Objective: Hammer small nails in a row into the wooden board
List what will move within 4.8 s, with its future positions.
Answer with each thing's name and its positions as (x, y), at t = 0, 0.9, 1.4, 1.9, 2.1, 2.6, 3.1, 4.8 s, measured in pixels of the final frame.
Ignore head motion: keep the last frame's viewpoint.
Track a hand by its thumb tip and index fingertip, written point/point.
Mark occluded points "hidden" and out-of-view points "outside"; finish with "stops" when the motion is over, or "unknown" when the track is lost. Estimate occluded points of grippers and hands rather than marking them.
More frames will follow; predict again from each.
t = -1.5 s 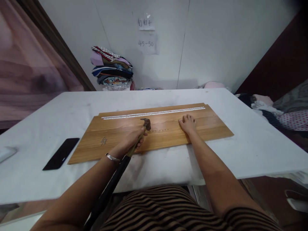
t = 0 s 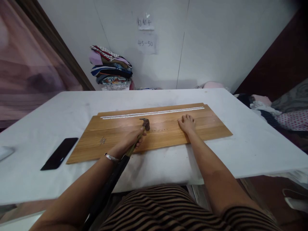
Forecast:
claw hammer with black grip: (127, 156) (127, 156) (126, 156) (127, 157) (127, 157) (127, 156) (127, 157) (121, 147)
left hand: (145, 126)/(145, 135) (143, 127)/(145, 135) (142, 127)/(144, 135) (143, 127)/(145, 135) (143, 128)/(145, 136) (145, 126)/(145, 135) (144, 127)/(145, 135) (138, 114)/(138, 122)

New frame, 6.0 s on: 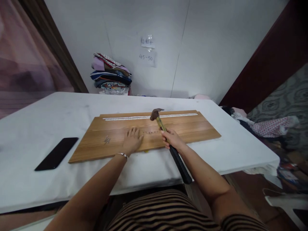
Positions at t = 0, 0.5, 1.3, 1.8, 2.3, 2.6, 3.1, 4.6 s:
claw hammer with black grip: (171, 146) (170, 153) stops
right hand: (158, 131)/(160, 132) (157, 140)/(161, 139) (154, 139)/(156, 136) (153, 139)/(154, 135) (154, 139)/(156, 138) (153, 139)/(155, 136) stops

